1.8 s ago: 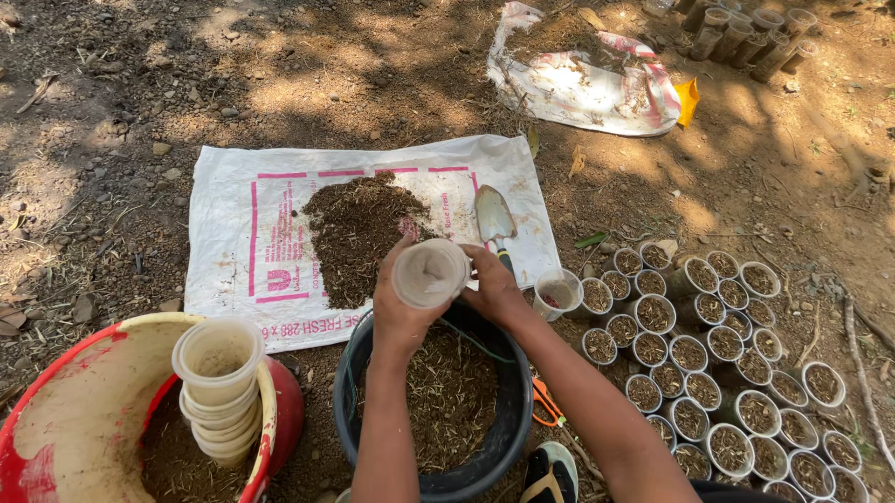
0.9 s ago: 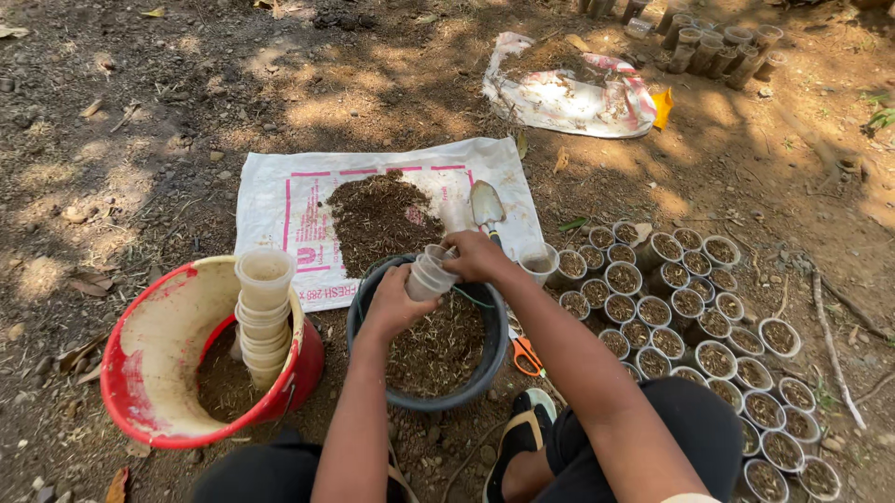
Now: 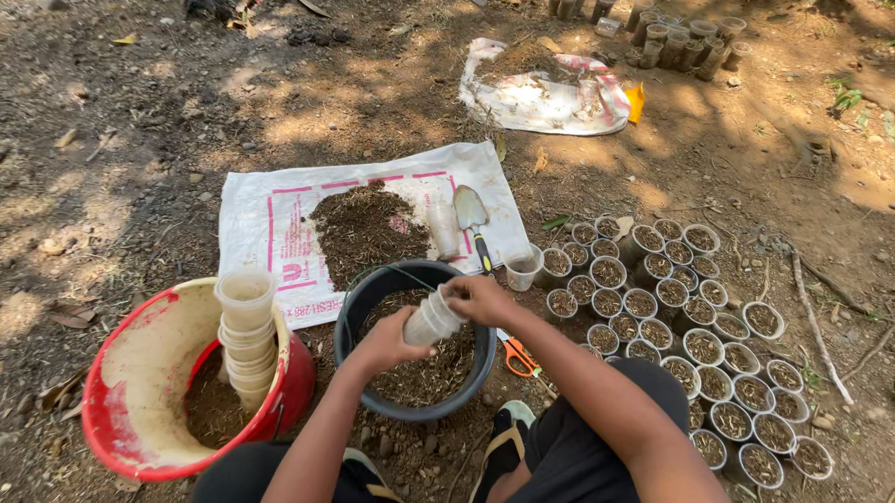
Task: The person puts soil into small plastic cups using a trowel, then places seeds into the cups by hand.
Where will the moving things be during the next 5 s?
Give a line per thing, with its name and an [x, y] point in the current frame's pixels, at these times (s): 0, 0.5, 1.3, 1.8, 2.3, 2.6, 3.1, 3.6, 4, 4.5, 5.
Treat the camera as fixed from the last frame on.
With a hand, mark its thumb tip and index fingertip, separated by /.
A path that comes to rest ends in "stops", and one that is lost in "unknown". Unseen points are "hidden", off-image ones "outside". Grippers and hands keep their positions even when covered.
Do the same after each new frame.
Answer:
clear plastic cup: [432, 320] [385, 330] [398, 296] [382, 288] [363, 305] [359, 306] [351, 306] [371, 317] [407, 330] [425, 331] [377, 312]
clear plastic cup: hidden [438, 304] [444, 289] [422, 307] [420, 307] [393, 292] [382, 308] [384, 274] stops
clear plastic cup: hidden [429, 307] hidden hidden [382, 344] stops
left hand: [433, 355]/[423, 314] [408, 353]/[369, 303] [381, 298]/[411, 305] [411, 305]/[405, 292] [392, 322]/[367, 304] [389, 325]/[364, 307] [380, 325]/[358, 306] [396, 338]/[379, 317] [423, 353]/[414, 334] [435, 354]/[426, 329] [401, 332]/[379, 314]
right hand: [450, 304]/[445, 294] [455, 297]/[455, 293] [470, 271]/[470, 256] [464, 293]/[468, 289] [429, 327]/[431, 311] [398, 315]/[409, 310] [382, 351]/[405, 314] [416, 301]/[411, 271] [469, 273]/[477, 256] [468, 235]/[492, 222] [472, 230]/[472, 236]

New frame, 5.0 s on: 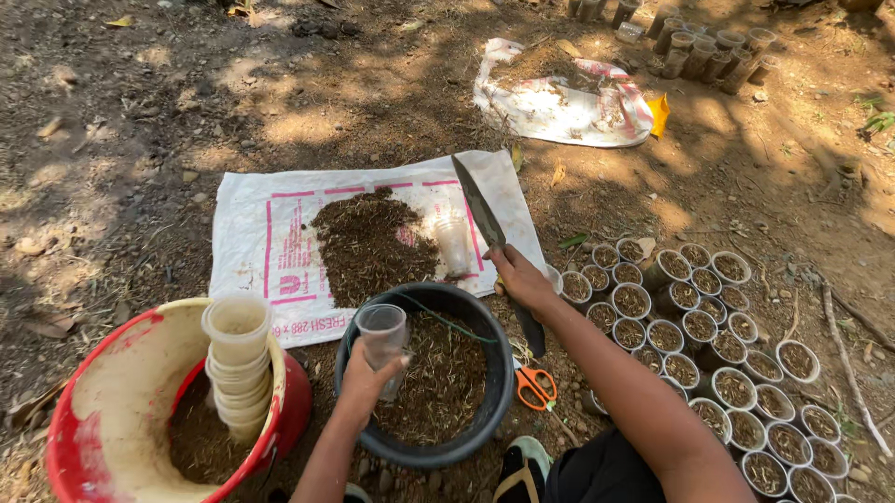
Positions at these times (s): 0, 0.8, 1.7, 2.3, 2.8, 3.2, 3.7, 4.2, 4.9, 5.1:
garden trowel with black and yellow handle: [501, 258] [497, 337] [466, 372] [508, 304] [494, 301] [499, 292] [487, 350] [464, 378] [503, 330] [508, 314]
clear plastic cup: [382, 335] [358, 329] [347, 319] [380, 331] [398, 343] [390, 342] [384, 330] stops
left hand: [406, 360]/[383, 336] [377, 354]/[355, 334] [375, 337]/[352, 317] [390, 358]/[367, 325] [411, 369]/[390, 328] [407, 363]/[386, 327] [404, 346]/[377, 314] stops
right hand: [489, 253]/[487, 258] [481, 359]/[506, 330] [446, 390]/[459, 374] [492, 318]/[504, 299] [465, 321]/[480, 299] [483, 302]/[499, 283] [472, 356]/[482, 353] [445, 393]/[458, 379] [490, 342]/[504, 325] [498, 325]/[513, 306]

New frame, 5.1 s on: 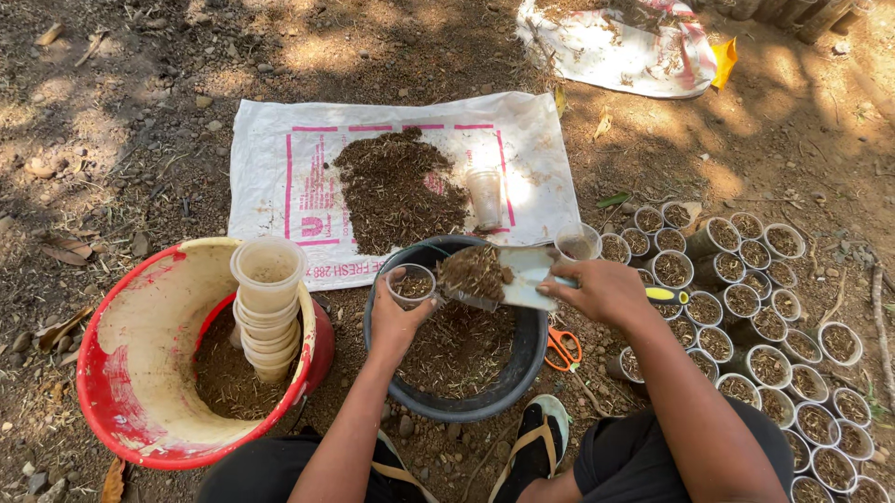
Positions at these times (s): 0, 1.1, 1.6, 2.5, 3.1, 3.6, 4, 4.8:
garden trowel with black and yellow handle: [545, 281] [524, 240] stops
black plastic basin of soil: [456, 328] [456, 328] [456, 328] [456, 328] [474, 296] [479, 285] [495, 294] [495, 294]
clear plastic cup: [410, 286] [427, 265] [451, 244] [422, 257] [392, 251] [411, 244] [410, 196] [488, 255]
left hand: [434, 302]/[402, 273] [451, 290]/[421, 252] [472, 268]/[450, 226] [440, 273]/[423, 248] [417, 263]/[398, 241] [434, 263]/[406, 229] [453, 218]/[403, 177] [501, 284]/[488, 232]
right hand: [539, 293]/[552, 274] [486, 313]/[476, 293] [590, 373]/[601, 356] [542, 401]/[548, 390] [528, 251]/[538, 236] [542, 268]/[546, 230] [544, 300]/[539, 265] [513, 260]/[502, 236]

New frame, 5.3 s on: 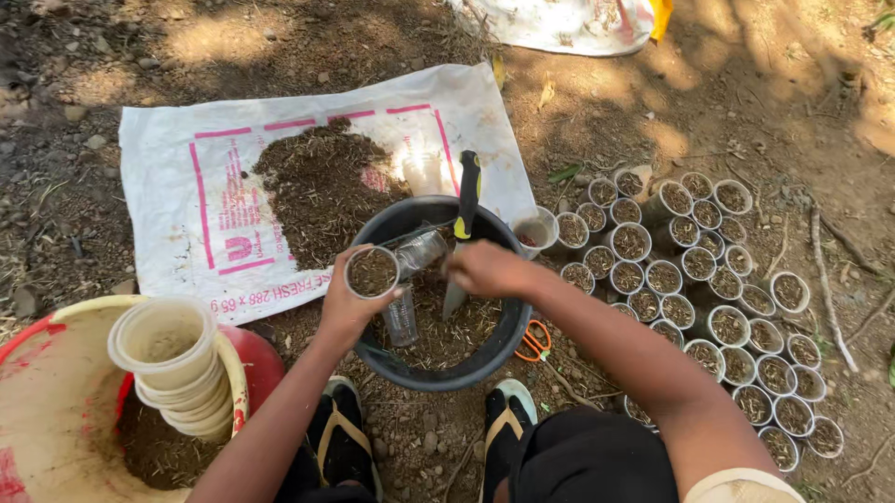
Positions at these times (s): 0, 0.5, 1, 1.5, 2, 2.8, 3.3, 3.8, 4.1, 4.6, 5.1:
clear plastic cup: [372, 274] [379, 285] [397, 278] [405, 275] [411, 283] [408, 274] [395, 275] [397, 271] [409, 272] [418, 283] [426, 265]
left hand: [402, 295]/[370, 252] [406, 307]/[375, 261] [422, 301]/[395, 253] [431, 299]/[402, 252] [434, 304]/[407, 254] [435, 298]/[405, 249] [425, 286]/[382, 253] [424, 281]/[389, 245] [430, 293]/[401, 250] [442, 307]/[416, 256] [442, 299]/[399, 246]
right hand: [454, 279]/[444, 275] [452, 364]/[430, 339] [441, 277]/[424, 255] [440, 244]/[429, 229] [412, 289]/[397, 268] [444, 255]/[438, 241] [429, 279]/[422, 220] [414, 325]/[388, 257] [420, 338]/[390, 290] [432, 320]/[403, 276] [421, 311]/[419, 221]

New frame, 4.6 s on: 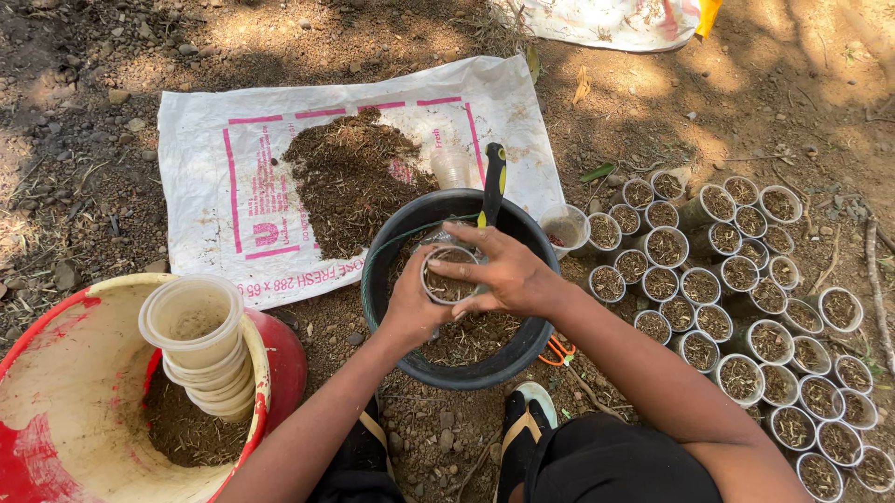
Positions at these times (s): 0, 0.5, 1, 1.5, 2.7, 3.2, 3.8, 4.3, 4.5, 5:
plastic cup of red seeds: [564, 229] [564, 229] [564, 229] [564, 229] [564, 229] [564, 229] [557, 227] [531, 231] [494, 287] [494, 293]
clear plastic cup: [449, 275] [459, 258] [451, 276] [454, 280] [435, 268] [419, 267] [401, 260] [385, 253] [388, 252] [417, 266]
small white plastic spoon: hidden hidden hidden hidden hidden hidden hidden [543, 239] [520, 281] [512, 290]
left hand: [472, 302]/[448, 249] [472, 293]/[432, 237] [475, 313]/[459, 252] [477, 314]/[458, 252] [468, 291]/[431, 247] [453, 286]/[422, 246] [435, 280]/[403, 242] [420, 266]/[385, 235] [423, 268]/[388, 236] [445, 285]/[417, 243]
right hand: [461, 314]/[436, 267] [451, 304]/[456, 212] [462, 318]/[446, 251] [457, 315]/[449, 264] [451, 294]/[442, 257] [550, 176]/[551, 159] [565, 236]/[560, 242] [567, 224]/[573, 231] [518, 287]/[529, 286] [514, 284]/[504, 271]

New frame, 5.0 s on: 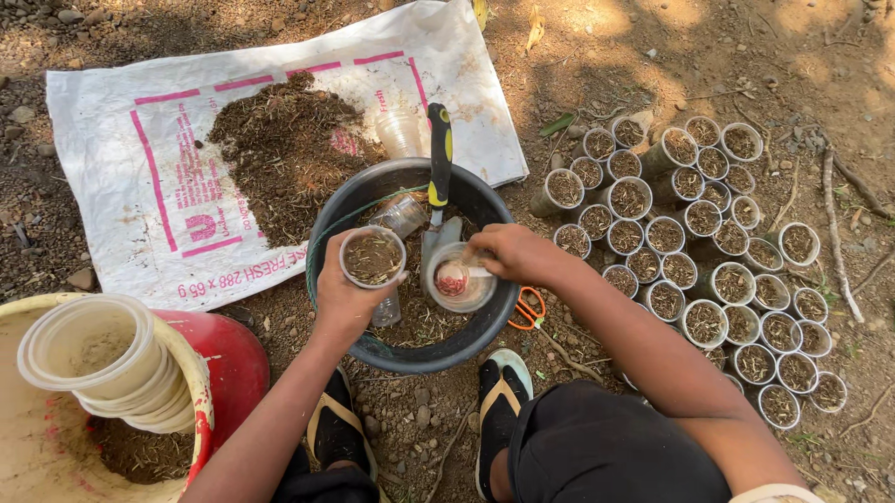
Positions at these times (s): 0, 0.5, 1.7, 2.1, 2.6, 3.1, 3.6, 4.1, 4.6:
plastic cup of red seeds: [459, 278] [465, 268] [421, 328] stops
clear plastic cup: [372, 258] [386, 264] [410, 272] [405, 238] [403, 271] [404, 278] [411, 289] [414, 298] [380, 273]
left hand: [405, 276]/[369, 233] [415, 287]/[388, 239] [431, 309]/[415, 247] [425, 271]/[376, 228] [430, 302]/[397, 247] [434, 303]/[411, 245] [431, 326]/[418, 263] [424, 327]/[413, 277] [395, 309]/[387, 255]
right hand: [480, 265]/[468, 252] [481, 234]/[474, 221] [419, 311]/[390, 259] [403, 267]/[400, 217] [413, 309]/[379, 294] [417, 315]/[384, 282] [432, 327]/[409, 244] [417, 321]/[407, 258] [427, 238]/[436, 231]

